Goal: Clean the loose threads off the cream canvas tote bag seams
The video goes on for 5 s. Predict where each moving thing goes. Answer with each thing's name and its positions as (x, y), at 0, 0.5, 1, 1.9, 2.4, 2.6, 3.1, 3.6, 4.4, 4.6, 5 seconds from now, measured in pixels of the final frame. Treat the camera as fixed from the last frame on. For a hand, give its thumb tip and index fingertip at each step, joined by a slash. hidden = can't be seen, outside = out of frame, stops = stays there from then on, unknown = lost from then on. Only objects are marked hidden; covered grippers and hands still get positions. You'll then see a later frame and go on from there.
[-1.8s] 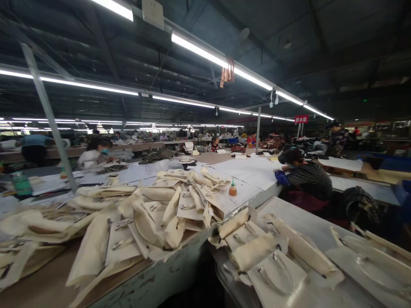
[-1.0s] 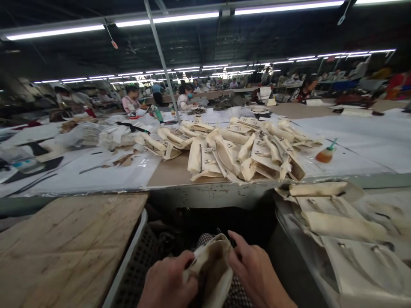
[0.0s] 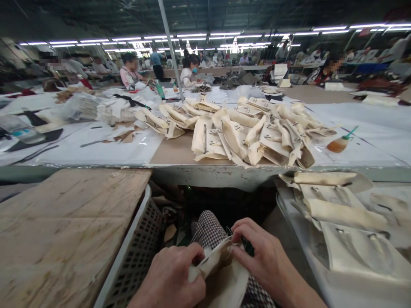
cream canvas tote bag: (223, 278) (203, 297) (208, 295) (206, 300) (207, 298) (210, 299) (213, 290) (217, 278) (216, 283) (213, 280) (215, 253)
left hand: (192, 279)/(203, 270) (184, 285)/(190, 274) (193, 282)/(192, 279) (190, 280)/(190, 277) (198, 282)/(201, 277) (203, 281)/(201, 279) (204, 264)/(197, 284) (216, 248)/(215, 258) (220, 251)/(222, 255) (205, 253)/(208, 261) (200, 237)/(207, 235)
right hand: (239, 246)/(236, 248) (229, 258)/(236, 269) (232, 258)/(238, 268) (233, 255)/(235, 267) (232, 254)/(235, 263) (233, 253)/(236, 264) (234, 249)/(236, 260) (235, 246)/(234, 255) (236, 249)/(236, 245) (228, 244)/(227, 241) (220, 221)/(215, 222)

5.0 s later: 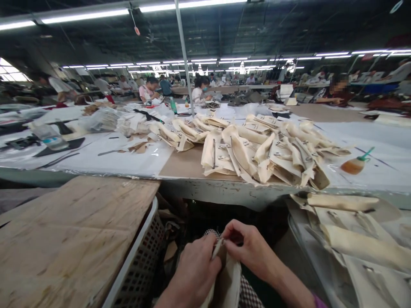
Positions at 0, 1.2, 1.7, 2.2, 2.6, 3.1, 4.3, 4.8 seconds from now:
cream canvas tote bag: (226, 281) (229, 296) (229, 304) (229, 305) (229, 303) (231, 304) (228, 299) (226, 289)
left hand: (209, 260)/(217, 258) (222, 271)/(228, 268) (219, 271)/(226, 271) (221, 271)/(227, 272) (221, 270)/(227, 272) (224, 267)/(229, 273) (226, 260)/(232, 266) (227, 255)/(235, 260)
right hand: (232, 243)/(226, 244) (235, 261)/(231, 265) (234, 270)/(235, 277) (235, 267)/(235, 273) (234, 263)/(236, 273) (237, 266)/(238, 275) (236, 275)/(238, 247) (232, 293)/(238, 250)

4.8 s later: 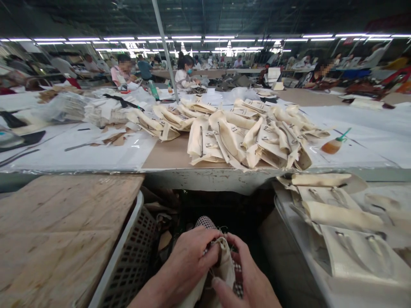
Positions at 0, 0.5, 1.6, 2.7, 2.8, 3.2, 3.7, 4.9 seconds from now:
cream canvas tote bag: (215, 278) (219, 272) (220, 275) (214, 302) (213, 304) outside outside outside
left hand: (216, 245)/(224, 248) (214, 242)/(224, 244) (220, 239)/(223, 248) (223, 265)/(223, 266) (223, 265)/(223, 267) outside/(193, 297) (202, 269)/(195, 282) outside
right hand: (222, 280)/(227, 237) (243, 261)/(231, 235) (229, 242)/(222, 249) (223, 260)/(211, 252) (223, 259)/(211, 253) (226, 266)/(219, 274) (224, 259)/(219, 270) (212, 269)/(209, 284)

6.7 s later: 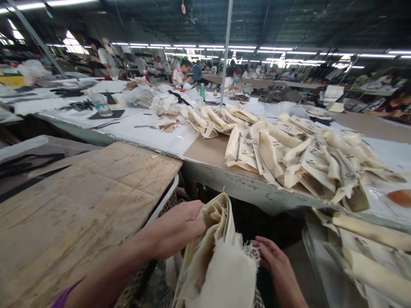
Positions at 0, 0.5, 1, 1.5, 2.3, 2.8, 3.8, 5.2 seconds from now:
cream canvas tote bag: (215, 261) (229, 256) (233, 266) (235, 263) (248, 270) (250, 282) (246, 277) (251, 281)
left hand: (209, 227)/(210, 234) (230, 241)/(231, 240) (228, 293)/(228, 265) (219, 270)/(227, 257) (232, 270)/(232, 283) (227, 272)/(235, 279) (231, 267)/(234, 262) (240, 254)/(254, 258)
right hand: (261, 242)/(253, 238) (252, 275)/(240, 279) (245, 281)/(249, 290) (243, 264)/(244, 270) (257, 251)/(247, 249) (256, 250)/(240, 250) (245, 246)/(249, 251) (251, 254)/(244, 248)

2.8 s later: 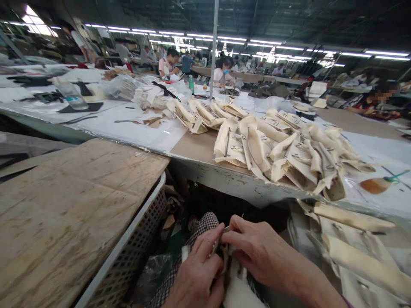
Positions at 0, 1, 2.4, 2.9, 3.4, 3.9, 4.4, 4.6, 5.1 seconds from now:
cream canvas tote bag: (234, 281) (231, 276) (236, 279) (228, 275) (221, 279) (221, 295) (218, 285) (220, 280) (223, 274)
left hand: (212, 272)/(220, 279) (216, 267)/(220, 262) (226, 253)/(240, 255) (211, 271)/(214, 230) (201, 293)/(207, 265) (199, 289)/(204, 275) (196, 278)/(199, 287) (202, 268)/(206, 266) (206, 251)/(202, 273)
right hand: (241, 248)/(225, 249) (231, 244)/(234, 249) (237, 252)/(229, 246) (237, 238)/(236, 248) (232, 228)/(228, 234) (230, 227)/(229, 231) (232, 230)/(231, 235) stops

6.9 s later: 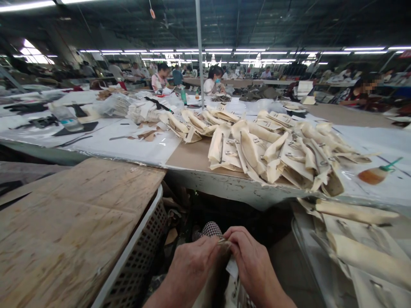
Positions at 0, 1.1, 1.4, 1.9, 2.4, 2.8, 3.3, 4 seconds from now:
cream canvas tote bag: (225, 278) (231, 272) (225, 268) (232, 284) (224, 280) (227, 276) (232, 278) (237, 282)
left hand: (221, 246)/(223, 253) (227, 239)/(221, 255) (217, 230)/(215, 246) (213, 247)/(210, 261) (201, 244)/(199, 255) (214, 246)/(223, 243) (227, 237)/(228, 245) (222, 238)/(226, 246)
right hand: (234, 242)/(228, 249) (239, 240)/(245, 245) (241, 273)/(233, 257) (241, 294)/(261, 307) (246, 277)/(240, 260) (243, 275)/(234, 258) (247, 273)/(237, 257) (248, 270)/(240, 254)

